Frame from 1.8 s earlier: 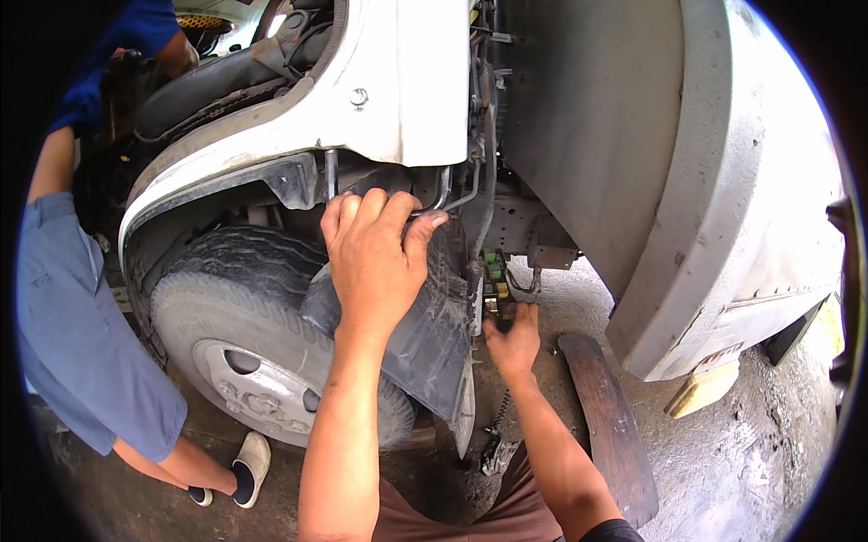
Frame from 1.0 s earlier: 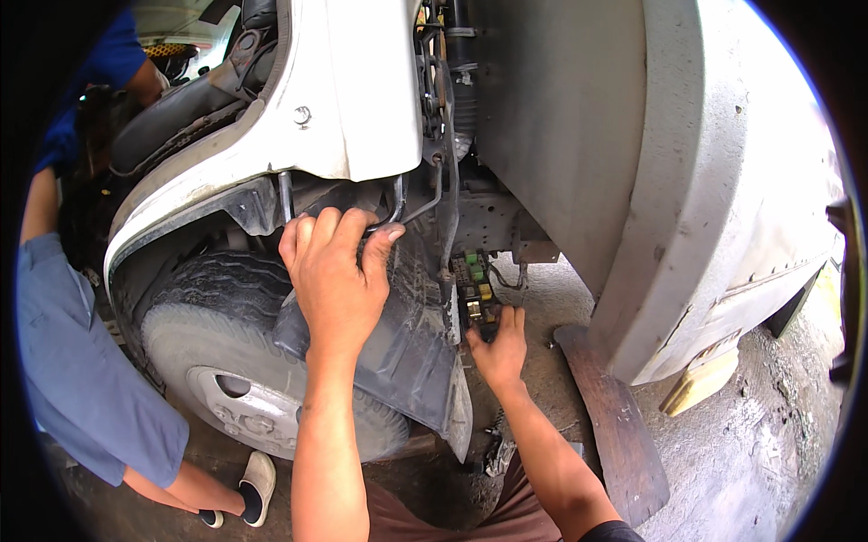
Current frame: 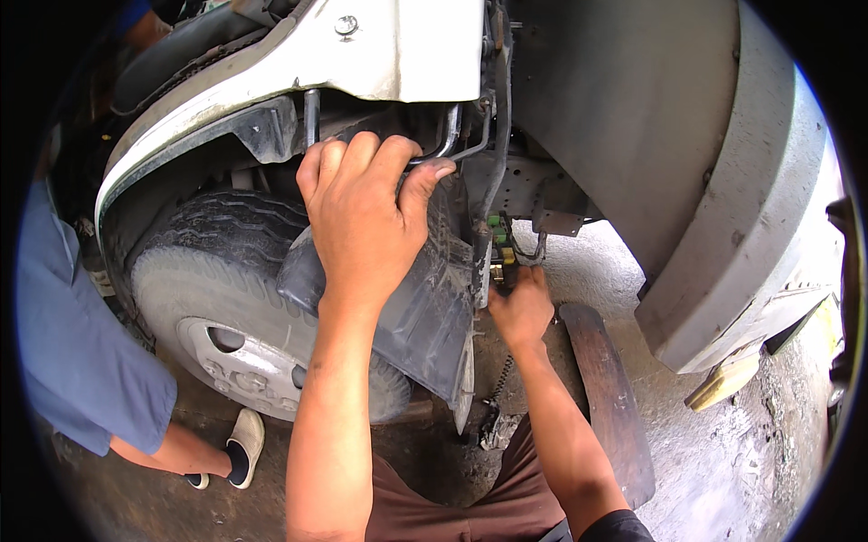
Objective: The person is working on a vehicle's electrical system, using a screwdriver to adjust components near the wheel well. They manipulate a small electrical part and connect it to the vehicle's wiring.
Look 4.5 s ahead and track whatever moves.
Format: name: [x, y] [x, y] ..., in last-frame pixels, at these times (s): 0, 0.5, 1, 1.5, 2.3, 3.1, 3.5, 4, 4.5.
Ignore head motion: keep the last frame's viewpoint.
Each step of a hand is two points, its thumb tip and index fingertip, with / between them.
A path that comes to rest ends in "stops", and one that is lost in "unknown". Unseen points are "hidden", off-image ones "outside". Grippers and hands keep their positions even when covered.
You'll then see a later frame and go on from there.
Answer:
small open relay with copper coil: hidden hidden hidden hidden hidden hidden [544, 252] [563, 362] [536, 398]
left hand: [443, 166]/[414, 165] [444, 166]/[415, 163] [443, 168]/[414, 164] [447, 169]/[414, 165] [448, 168]/[416, 162] [460, 162]/[426, 154] [450, 159]/[417, 157] [442, 161]/[411, 149] [430, 159]/[400, 153]
right hand: [488, 285]/[514, 280] [485, 282]/[511, 278] [484, 281]/[513, 272] [485, 285]/[512, 276] [488, 281]/[515, 275] [499, 282]/[518, 273] [529, 259]/[554, 257] [588, 353]/[562, 349] [560, 386]/[540, 395]

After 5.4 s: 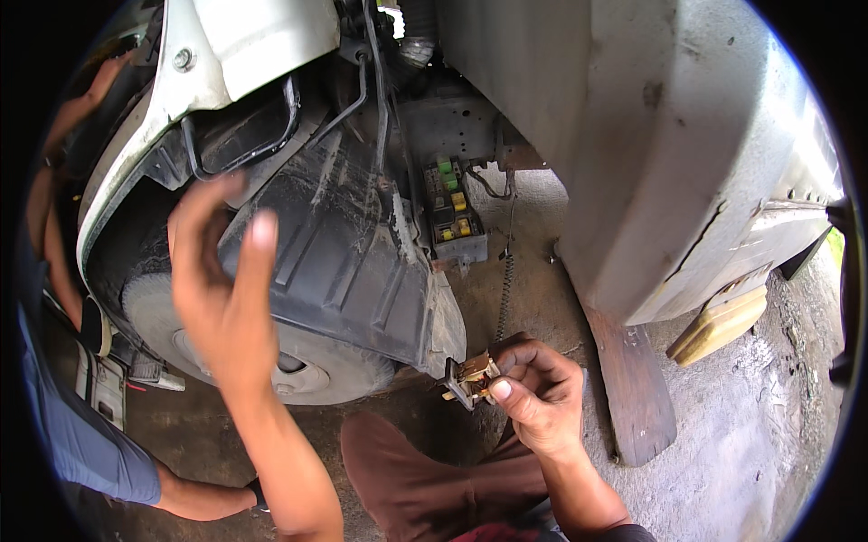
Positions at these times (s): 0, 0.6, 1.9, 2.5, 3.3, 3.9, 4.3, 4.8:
small open relay with copper coil: [472, 378] [473, 375] [461, 369] [453, 383] [459, 415] [457, 410] [461, 395] [443, 427]
left hand: [262, 216]/[242, 189] outside [276, 320]/[261, 317] [293, 181]/[260, 137] [309, 157]/[282, 132] [305, 158]/[281, 130] [369, 292]/[286, 203] [446, 469]/[420, 385]
right hand: [492, 389]/[496, 371] [495, 372]/[492, 363] [480, 365]/[481, 369] [465, 386]/[484, 384] [474, 436]/[483, 402] [471, 426]/[482, 399] [476, 411]/[487, 387] [459, 454]/[478, 384]

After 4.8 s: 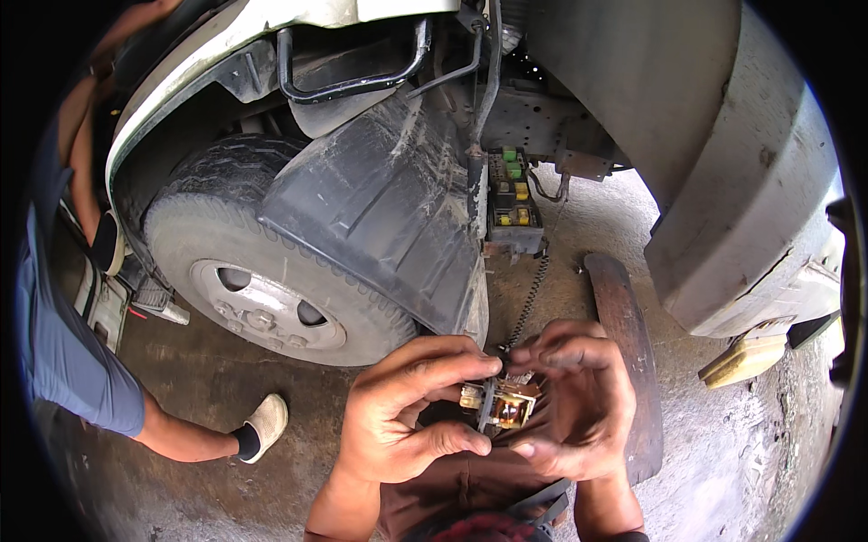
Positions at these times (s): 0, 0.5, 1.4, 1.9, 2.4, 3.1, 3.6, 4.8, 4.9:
small open relay with copper coil: [502, 404] [503, 433] [500, 445] [482, 446] [476, 442] [474, 433] [474, 434] [469, 440] [469, 441]
left hand: [492, 448]/[485, 358] [491, 482]/[488, 387] [486, 483]/[483, 397] [465, 491]/[460, 396] [462, 486]/[454, 395] [455, 476]/[452, 388] [459, 476]/[451, 386] [456, 484]/[446, 395] [455, 484]/[446, 395]
right hand: [516, 433]/[544, 366] [504, 475]/[517, 410] [503, 481]/[517, 421] [486, 492]/[502, 419] [483, 485]/[495, 418] [481, 475]/[493, 410] [482, 475]/[493, 410] [478, 483]/[483, 410] [478, 483]/[483, 410]

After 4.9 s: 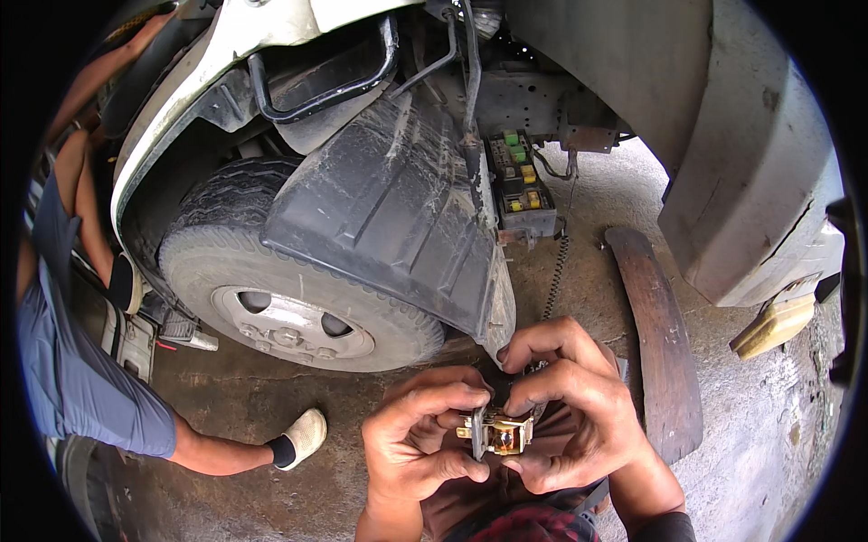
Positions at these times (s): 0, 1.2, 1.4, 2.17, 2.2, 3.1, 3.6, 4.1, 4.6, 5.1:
small open relay with copper coil: [496, 434] [497, 437] [497, 443] [498, 447] [498, 446] [492, 434] [484, 421] [465, 407] [464, 400] [459, 398]
left hand: [487, 479]/[470, 389] [489, 479]/[471, 394] [491, 485]/[472, 401] [490, 491]/[473, 406] [490, 490]/[472, 406] [484, 478]/[468, 394] [421, 446]/[491, 371] [410, 423]/[491, 389] [429, 431]/[484, 389] [434, 425]/[498, 393]
right hand: [510, 476]/[508, 401] [503, 469]/[507, 411] [503, 474]/[508, 417] [505, 480]/[508, 421] [505, 479]/[508, 421] [504, 470]/[500, 401] [490, 464]/[498, 392] [468, 444]/[492, 387] [473, 428]/[489, 380] [478, 425]/[492, 379]

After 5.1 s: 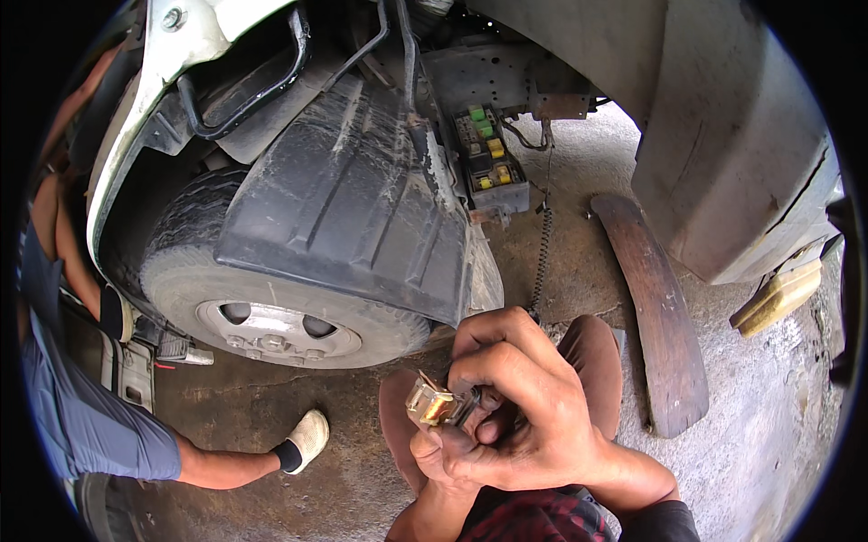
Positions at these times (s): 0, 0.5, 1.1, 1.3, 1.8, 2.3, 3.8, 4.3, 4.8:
left hand: [417, 429]/[480, 390] [416, 432]/[480, 394] [413, 428]/[476, 382] [420, 429]/[474, 375] [407, 405]/[464, 365] [397, 410]/[469, 374] [410, 413]/[452, 388] [407, 418]/[455, 397] [383, 418]/[423, 372]
right hand: [451, 433]/[456, 387] [450, 432]/[456, 383] [451, 435]/[459, 379] [450, 437]/[461, 374] [450, 447]/[460, 371] [454, 446]/[459, 375] [438, 434]/[441, 391] [440, 440]/[443, 394] [560, 312]/[562, 303]

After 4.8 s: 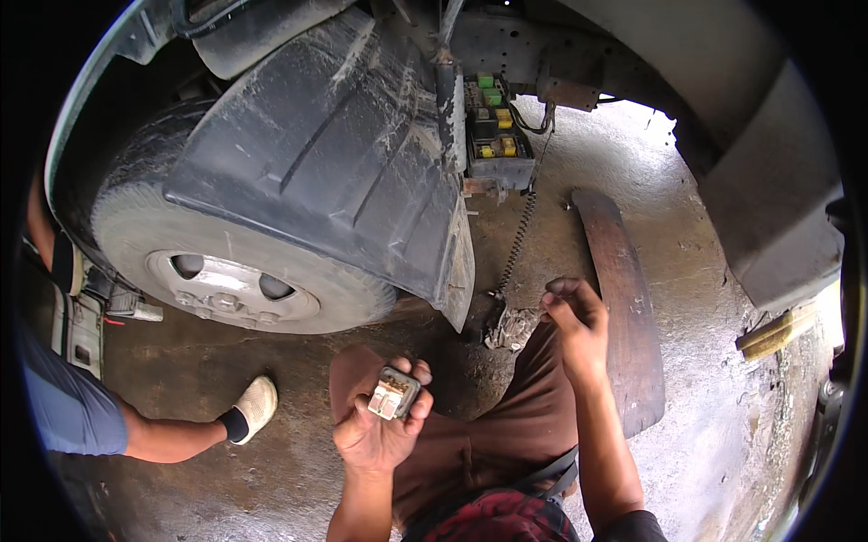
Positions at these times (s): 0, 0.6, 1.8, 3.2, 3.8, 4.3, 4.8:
small open relay with copper coil: [392, 394] [385, 397] [425, 383] [427, 384] [447, 406] [451, 413] [460, 420]
black test probe with coiled cord: hidden hidden [543, 396] [538, 383] [555, 387] [558, 384] [563, 388]
left hand: [350, 404]/[397, 354] [380, 419]/[367, 381] [431, 398]/[435, 353] [446, 406]/[434, 345] [474, 416]/[457, 366] [478, 421]/[464, 372] [482, 425]/[472, 380]
right hand: [544, 301]/[546, 292] [497, 323]/[516, 326] [474, 416]/[490, 405] [474, 404]/[496, 369] [491, 410]/[514, 373] [500, 414]/[523, 374] [507, 420]/[531, 376]

